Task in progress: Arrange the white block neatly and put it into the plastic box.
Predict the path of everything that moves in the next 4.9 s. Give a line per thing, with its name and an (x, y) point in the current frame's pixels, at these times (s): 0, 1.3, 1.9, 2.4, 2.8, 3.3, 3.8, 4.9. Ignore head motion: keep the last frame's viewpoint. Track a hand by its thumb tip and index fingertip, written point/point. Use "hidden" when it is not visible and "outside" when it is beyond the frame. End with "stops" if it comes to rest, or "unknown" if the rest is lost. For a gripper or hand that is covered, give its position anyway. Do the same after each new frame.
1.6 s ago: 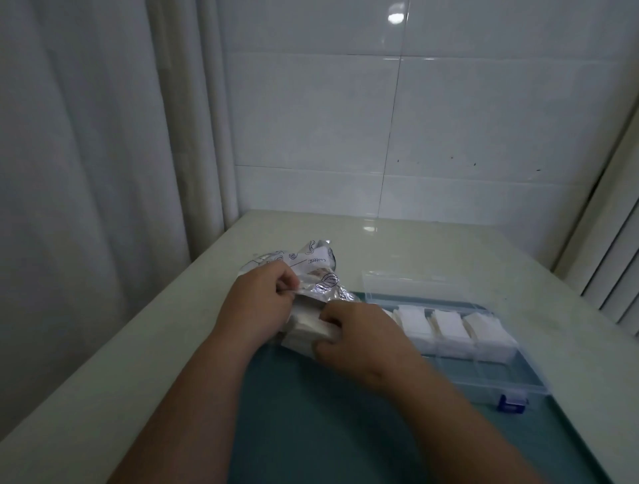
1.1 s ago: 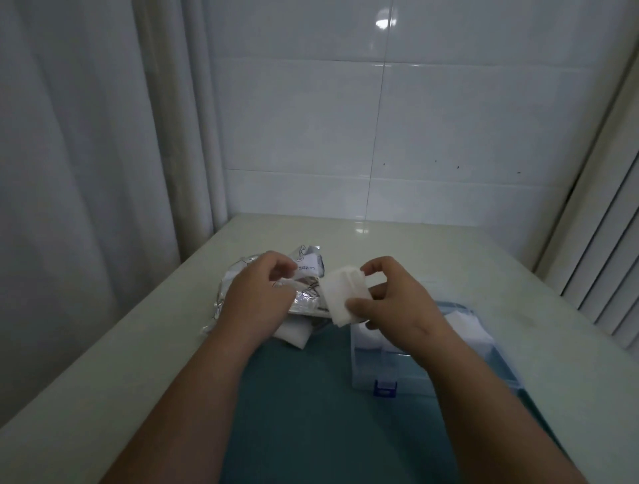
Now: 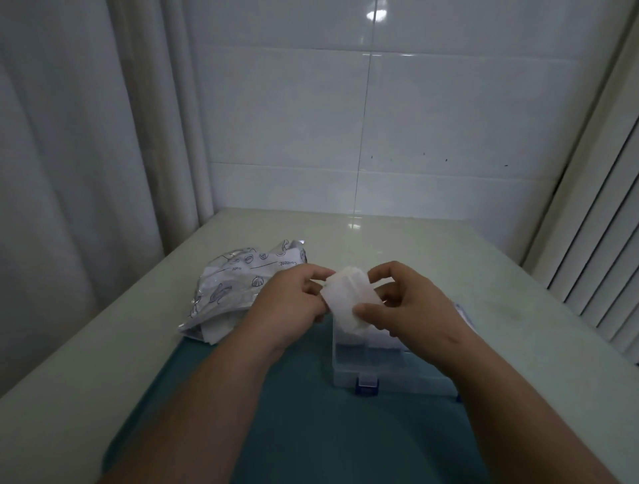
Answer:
stack of white pads: (351, 297) (350, 316) (357, 293) (360, 314) (364, 329) (359, 341) (354, 353) (355, 356)
left hand: (327, 302)/(342, 279) (331, 282)/(339, 302) (351, 282)/(340, 257) (357, 298)/(337, 275) (350, 313)/(342, 310) (347, 332)/(348, 325) (348, 350)/(352, 329) (352, 347)/(354, 333)
right hand: (352, 305)/(363, 278) (338, 328)/(352, 309) (368, 294)/(379, 292) (368, 310)/(377, 306) (372, 329)/(374, 324) (362, 346)/(370, 340) (361, 361)/(357, 345) (358, 359)/(353, 337)

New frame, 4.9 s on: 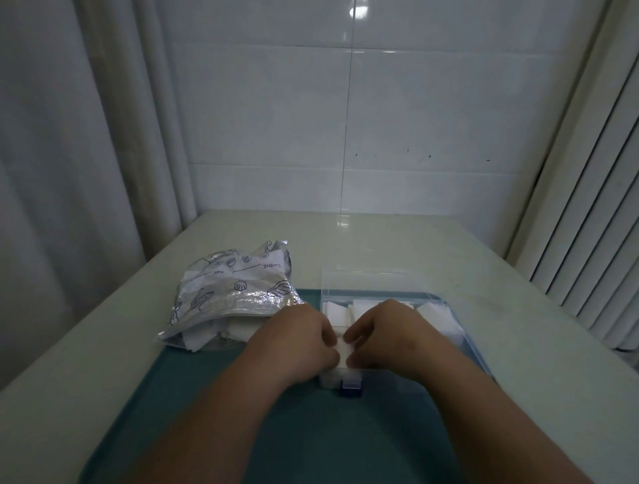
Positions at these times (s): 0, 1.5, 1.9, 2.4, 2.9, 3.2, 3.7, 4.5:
silver foil bag: (235, 292) (235, 292) (247, 284) (256, 293) (258, 294) (256, 292) (254, 284) (257, 281)
stack of white pads: (341, 357) (320, 374) stops
left hand: (339, 348)/(341, 333) (273, 287)/(285, 285) (217, 290)/(221, 282) (191, 299)/(178, 277) (200, 281)/(199, 296) (210, 292)/(195, 266) (213, 261)/(221, 273) (237, 268)/(241, 260)
right hand: (346, 360)/(341, 337) (338, 304)/(337, 302) (292, 288)/(297, 276) (314, 309)/(301, 304) (320, 301)/(307, 302) (299, 302)/(308, 292) (304, 281)/(307, 290) (295, 280)/(295, 279)

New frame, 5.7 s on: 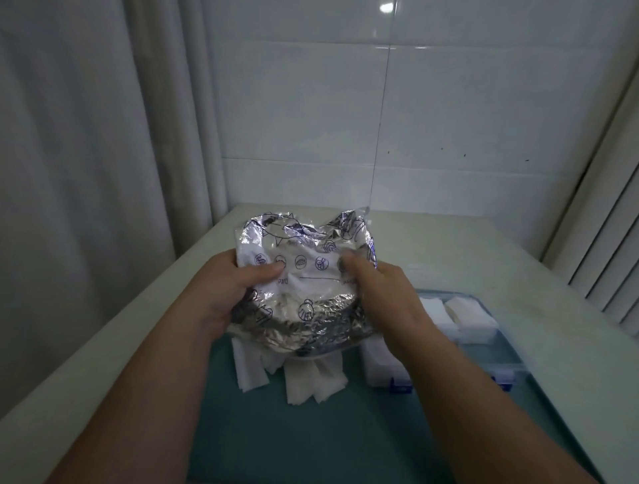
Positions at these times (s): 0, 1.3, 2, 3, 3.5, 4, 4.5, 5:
silver foil bag: (305, 282) (294, 262) (279, 268) stops
clear plastic compartment box: (444, 341) (444, 341) (444, 341) (440, 347) (433, 351) stops
stack of white pads: (315, 377) (315, 377) (317, 391) (336, 313) (402, 292) (390, 279) (392, 283) (394, 296)
left hand: (286, 273)/(286, 261) (262, 278)/(244, 256) (255, 306)/(283, 315) (288, 276)/(308, 267) (367, 296)/(374, 269) (355, 291)/(359, 273) (350, 291)/(352, 276) (358, 304)/(364, 278)
right hand: (341, 251)/(334, 278) (343, 269)/(357, 250) (311, 358)/(297, 343) (330, 324)/(331, 299) (372, 306)/(383, 276) (401, 274)/(390, 271) (406, 277)/(396, 261) (398, 284)/(389, 280)

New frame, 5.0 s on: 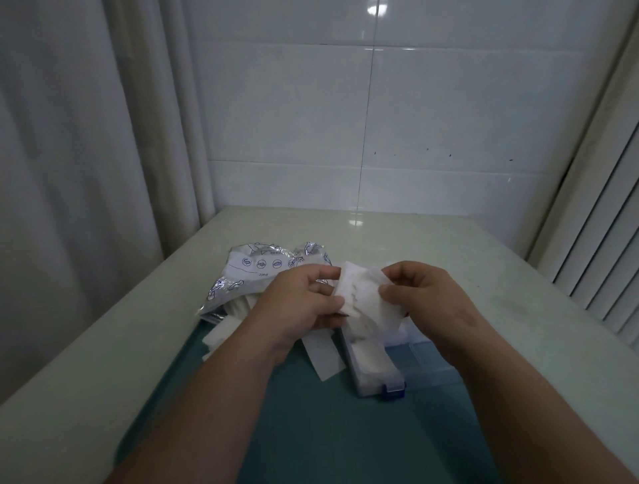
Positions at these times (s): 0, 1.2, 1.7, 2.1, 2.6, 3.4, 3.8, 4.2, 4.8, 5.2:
stack of white pads: (367, 297) (365, 296) (360, 291) (358, 291) stops
left hand: (341, 305)/(347, 279) (338, 310)/(344, 286) (340, 309)/(339, 289) (345, 308)/(341, 286) (332, 277)/(335, 283) (350, 285)/(354, 284) (348, 291)/(346, 283) stops
right hand: (381, 285)/(372, 281) (380, 283)/(371, 277) (375, 282)/(372, 277) (372, 283)/(371, 279) (373, 281)/(374, 276) (365, 281)/(379, 271) (345, 301)/(361, 287) (359, 286)/(366, 292) stops

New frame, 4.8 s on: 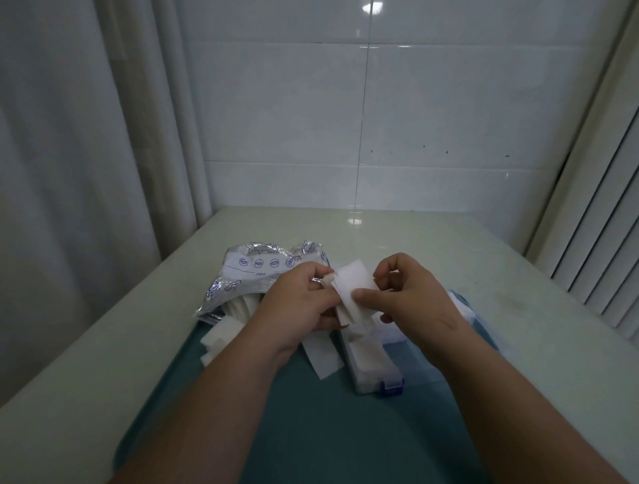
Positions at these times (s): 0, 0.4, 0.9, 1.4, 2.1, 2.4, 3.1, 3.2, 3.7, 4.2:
stack of white pads: (352, 292) (351, 291) (367, 281) (363, 283) (351, 320) (352, 320) (353, 318) (352, 310) (352, 321) (355, 324)
left hand: (345, 292)/(343, 282) (346, 290)/(343, 280) (360, 329)/(354, 313) (348, 327)/(344, 310) (331, 280)/(328, 303) (324, 283)/(316, 307) (328, 277)/(319, 305) (332, 266)/(325, 303) (326, 280)/(325, 308) (330, 283)/(329, 310)
right hand: (353, 292)/(373, 279) (355, 288)/(369, 285) (374, 284)/(386, 281) (371, 287)/(382, 283) (346, 323)/(358, 293) (349, 316)/(357, 295) (350, 311)/(357, 301) (352, 304)/(361, 296) (348, 312)/(355, 301) (344, 324)/(353, 304)

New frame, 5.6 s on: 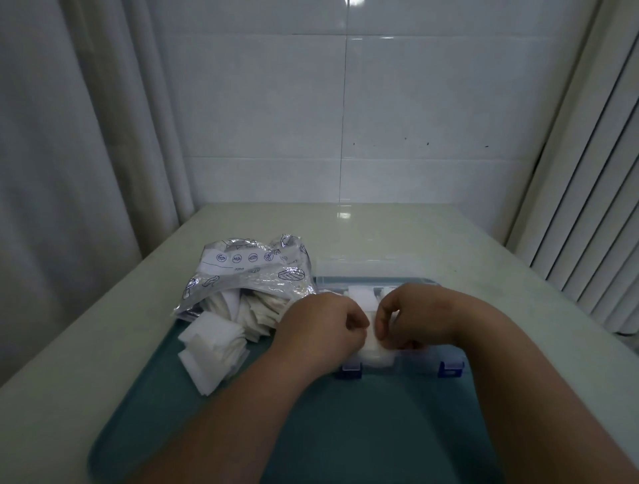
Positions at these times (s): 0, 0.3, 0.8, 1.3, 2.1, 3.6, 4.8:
stack of white pads: (213, 340) (213, 340) (213, 340) (222, 346) (225, 347) (338, 281) (366, 303)
left hand: (362, 323)/(369, 316) (359, 326)/(363, 331) (311, 303)/(338, 300) (217, 347)/(244, 315) (231, 355)/(234, 318) (322, 286)/(331, 271) (352, 290)/(346, 290)
right hand: (385, 340)/(379, 340) (381, 341)/(371, 343) (352, 308)/(343, 309) (340, 306)/(336, 304) (333, 311)/(333, 307) (362, 271)/(348, 268) (372, 299)/(385, 291)

